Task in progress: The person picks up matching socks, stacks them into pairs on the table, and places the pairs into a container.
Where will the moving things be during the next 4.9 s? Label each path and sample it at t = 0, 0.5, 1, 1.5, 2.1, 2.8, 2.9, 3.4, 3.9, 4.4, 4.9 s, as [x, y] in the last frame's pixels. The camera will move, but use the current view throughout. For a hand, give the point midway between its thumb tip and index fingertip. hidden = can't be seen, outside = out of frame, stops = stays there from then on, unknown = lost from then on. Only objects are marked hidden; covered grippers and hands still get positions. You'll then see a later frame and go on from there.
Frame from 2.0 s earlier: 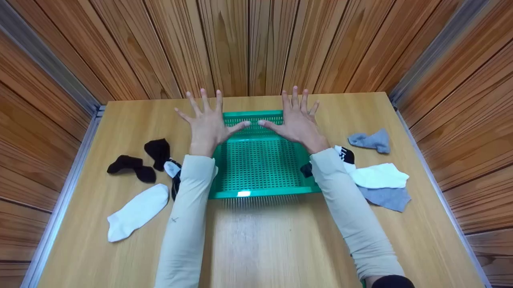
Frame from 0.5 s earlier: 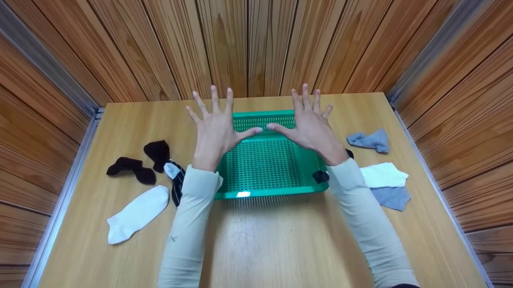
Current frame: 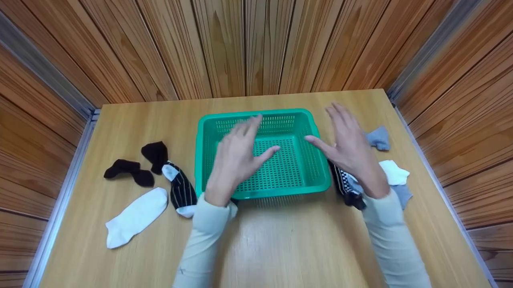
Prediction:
white ankle sock: [393, 172] [393, 172] [393, 172] [393, 172] [393, 172] [378, 165] [379, 164] [381, 166] [391, 156] [397, 140] [334, 172]
left hand: [273, 131] [306, 153] [352, 176] [373, 192] [363, 183] [357, 173] [357, 174] [354, 180] [367, 185] [375, 192] [321, 215]
right hand: [319, 123] [356, 142] [380, 147] [399, 152] [401, 162] [397, 172] [397, 172] [393, 173] [406, 163] [406, 160] [373, 184]

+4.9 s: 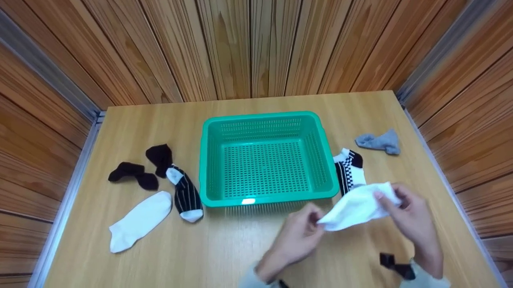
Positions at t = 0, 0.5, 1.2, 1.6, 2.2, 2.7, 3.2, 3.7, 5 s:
white ankle sock: [359, 206] [296, 235] [283, 235] [280, 233] [274, 237] [274, 232] [273, 230] [271, 228] [294, 234]
left hand: [329, 223] [272, 234] [260, 230] [251, 230] [247, 231] [253, 229] [259, 234] [255, 232] [161, 215]
right hand: [383, 191] [321, 223] [305, 224] [307, 224] [305, 227] [301, 225] [292, 234] [284, 233] [176, 231]

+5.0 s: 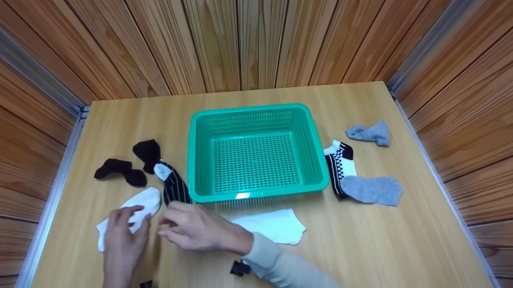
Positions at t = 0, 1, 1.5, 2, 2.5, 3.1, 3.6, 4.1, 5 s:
white ankle sock: [136, 208] [128, 219] [128, 217] [129, 219] [131, 217] [164, 239] [225, 238] [250, 232] [249, 232]
left hand: [149, 212] [100, 217] [101, 227] [108, 228] [114, 219] [152, 224] [213, 225] [228, 228] [230, 225]
right hand: [163, 228] [148, 201] [152, 195] [155, 202] [154, 202] [185, 239] [249, 233] [278, 222] [274, 224]

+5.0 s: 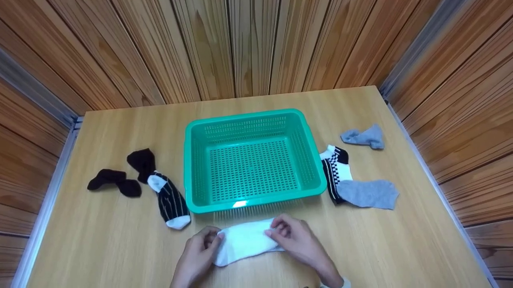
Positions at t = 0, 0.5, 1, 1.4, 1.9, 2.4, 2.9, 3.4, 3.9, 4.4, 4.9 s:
white ankle sock: [245, 241] [239, 247] [248, 242] [253, 239] [256, 236] [260, 233] [260, 236] [263, 236] [266, 232] stops
left hand: [226, 233] [233, 230] [241, 222] [254, 227] [247, 242] [244, 234] [233, 236] [240, 237] [244, 231] [246, 236] [249, 229]
right hand: [271, 231] [240, 238] [252, 231] [257, 224] [274, 217] [286, 213] [287, 224] [291, 229] [298, 221] stops

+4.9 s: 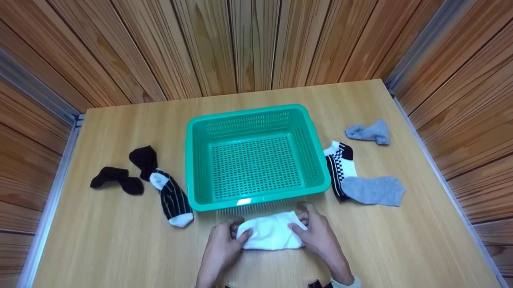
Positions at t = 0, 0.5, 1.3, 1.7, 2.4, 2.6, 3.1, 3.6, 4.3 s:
white ankle sock: [270, 231] [267, 233] [264, 232] [266, 234] [272, 234] [273, 231] [271, 212] [262, 181] [249, 125]
left hand: [252, 226] [243, 234] [242, 227] [244, 231] [245, 232] [244, 230] [242, 212] [232, 182] [223, 125]
right hand: [297, 217] [298, 221] [294, 225] [296, 226] [306, 223] [308, 219] [308, 199] [299, 170] [286, 119]

